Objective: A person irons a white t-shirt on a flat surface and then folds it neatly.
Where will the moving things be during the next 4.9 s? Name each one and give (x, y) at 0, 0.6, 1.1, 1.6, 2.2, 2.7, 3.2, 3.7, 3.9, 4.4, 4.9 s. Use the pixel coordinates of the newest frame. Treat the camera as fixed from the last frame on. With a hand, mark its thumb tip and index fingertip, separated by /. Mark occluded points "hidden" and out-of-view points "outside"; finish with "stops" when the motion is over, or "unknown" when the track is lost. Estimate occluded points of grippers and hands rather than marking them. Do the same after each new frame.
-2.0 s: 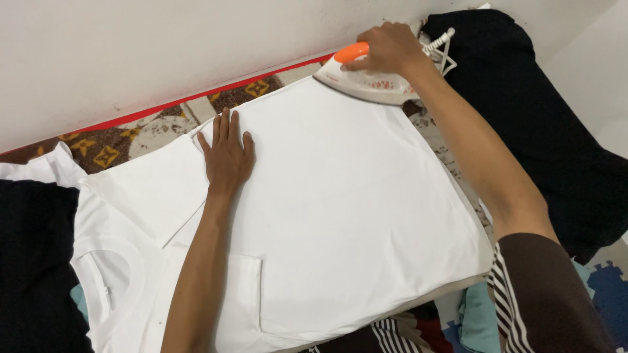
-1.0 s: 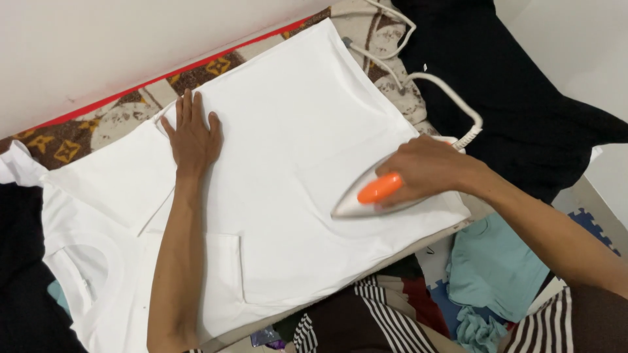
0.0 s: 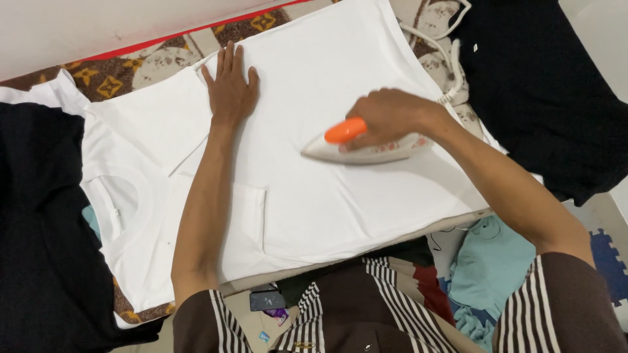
white and orange iron: (365, 140) (405, 127) (421, 16) outside outside outside stops
white t-shirt: (282, 147) (282, 147) (282, 147) (282, 147) (282, 147) (282, 147) (282, 147) (282, 147) (282, 147) (282, 153) (296, 152)
left hand: (251, 69)/(239, 47) (252, 69)/(239, 46) (252, 68)/(237, 45) (253, 64)/(238, 41) (257, 69)/(241, 46) (362, 139)/(357, 101) (380, 233)/(391, 198) (260, 293)/(276, 284) (178, 294)/(146, 303) (163, 292)/(126, 303) (144, 299)/(108, 313)
right hand: (344, 154)/(370, 141) (377, 119)/(412, 113) outside outside outside (305, 66)/(308, 36) (314, 56)/(319, 29) (280, 108)/(275, 71) (233, 113)/(217, 70) (152, 114)/(147, 80) (162, 88)/(171, 79)

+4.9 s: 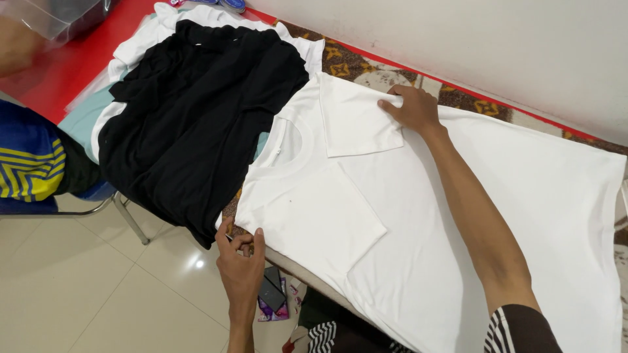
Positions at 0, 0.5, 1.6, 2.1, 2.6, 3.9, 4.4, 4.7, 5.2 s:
white t-shirt: (417, 218) (415, 216) (411, 206) (405, 216) (369, 302) (412, 190) (424, 190) (423, 184) (409, 209)
left hand: (259, 232)/(230, 218) (253, 230)/(239, 212) (251, 206)/(258, 202) (225, 178)/(233, 175) (152, 154)/(164, 149) (338, 81)/(339, 61) (275, 167)/(266, 159) (266, 144)/(263, 141) (263, 171)/(252, 161)
right hand: (380, 102)/(389, 100) (363, 104)/(374, 82) outside outside outside (582, 195)/(587, 168) (598, 347)/outside (613, 342)/(624, 327) outside/(579, 336)

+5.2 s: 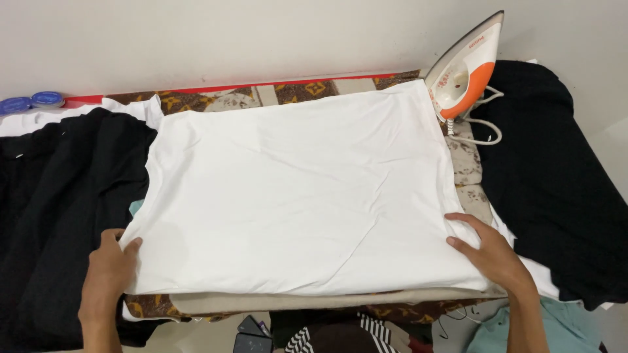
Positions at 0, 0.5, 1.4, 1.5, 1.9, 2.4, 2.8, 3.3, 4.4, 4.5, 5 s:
white and orange iron: (465, 73) (465, 73) (465, 73) (465, 73) (465, 71) (380, 137) (366, 136) (370, 120) (378, 118) (359, 122) (299, 134)
left hand: (132, 238)/(121, 235) (204, 155)/(184, 143) (226, 108)/(212, 100) (224, 110)/(212, 99) (225, 110)/(214, 99) (224, 110)/(212, 99) (224, 110)/(211, 101) (224, 111)/(211, 101) (224, 111)/(211, 102) (223, 112)/(211, 102) (179, 101)/(187, 101)
right hand: (450, 238)/(445, 218) (386, 162)/(390, 141) (384, 96)/(379, 85) (421, 54)/(416, 46) (458, 82)/(466, 87) (377, 142)/(391, 138) (344, 130)/(353, 121) (353, 121)/(357, 110) (357, 111)/(370, 103) (341, 120)/(351, 110) (282, 140)/(286, 125)

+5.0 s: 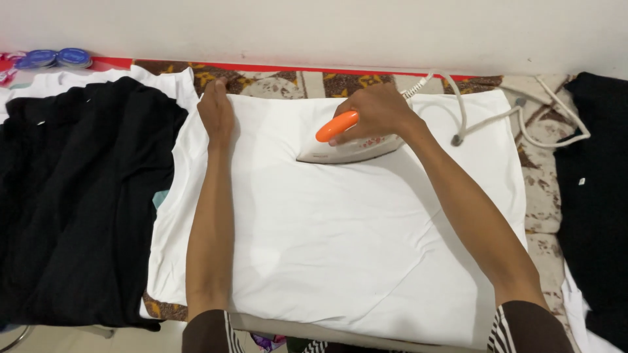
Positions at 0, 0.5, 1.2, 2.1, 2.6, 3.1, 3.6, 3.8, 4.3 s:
white and orange iron: (351, 139) (300, 118) (255, 118) (240, 112) (286, 115) (455, 119) (486, 188) (485, 200) (446, 195)
left hand: (217, 79)/(225, 78) (169, 85)/(198, 72) (190, 134)/(184, 122) (177, 131)/(178, 118) (189, 103)/(186, 96) (283, 106)/(273, 92) (287, 106)/(275, 87) stops
right hand: (332, 146)/(338, 127) (272, 108)/(293, 95) (233, 115)/(245, 99) (208, 105)/(234, 94) (253, 98)/(282, 97) (434, 89)/(464, 99) (474, 193)/(483, 193) (468, 204)/(475, 199) (434, 198)/(445, 193)

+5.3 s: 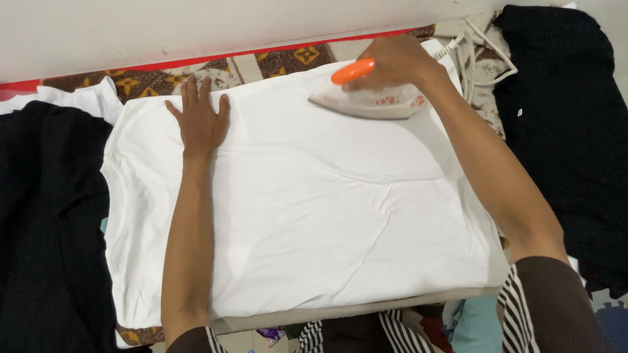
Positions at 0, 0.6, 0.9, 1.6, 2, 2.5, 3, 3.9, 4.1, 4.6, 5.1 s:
white and orange iron: (368, 92) (382, 201) (411, 90) (395, 66) (423, 94) (409, 102) (412, 104) (465, 228) (461, 188) (451, 246) (419, 243)
white t-shirt: (296, 186) (296, 186) (296, 186) (296, 186) (296, 186) (296, 186) (296, 186) (296, 186) (296, 186) (296, 186) (311, 185)
left hand: (224, 96)/(207, 79) (226, 97)/(208, 81) (224, 96)/(207, 78) (252, 98)/(226, 76) (253, 100)/(230, 78) (439, 287)/(437, 244) (522, 300)/(520, 276) (386, 310)/(390, 299) (384, 315)/(390, 309) (274, 303)/(259, 290) (154, 310)/(123, 312)
right hand: (350, 89)/(382, 78) (376, 212)/(374, 183) (384, 73)/(417, 77) (370, 42)/(401, 41) (404, 95)/(434, 87) (385, 96)/(421, 86) (386, 96)/(423, 88) (451, 239)/(481, 228) (437, 176)/(475, 178) (441, 261)/(464, 247) (414, 264)/(446, 244)

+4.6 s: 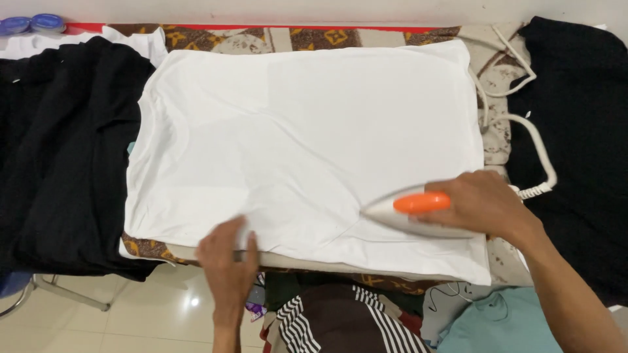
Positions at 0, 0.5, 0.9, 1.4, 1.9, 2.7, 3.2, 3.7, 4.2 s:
white and orange iron: (427, 211) (396, 201) (381, 205) (347, 184) (337, 146) (304, 158) (286, 140) (263, 129) (209, 105)
left hand: (255, 235)/(245, 220) (152, 216)/(127, 211) (131, 229)/(113, 225) (136, 210)/(125, 212) (129, 211)/(126, 217) (129, 158)/(122, 156) (131, 146)/(128, 152) (121, 145)/(125, 150) (120, 147)/(121, 150)
right hand: (414, 221)/(440, 216) (388, 218)/(421, 205) (372, 229)/(397, 216) (339, 199)/(345, 179) (322, 148)/(344, 137) (293, 171)/(315, 155) (272, 151)/(293, 137) (242, 137)/(263, 124) (181, 102)/(204, 89)

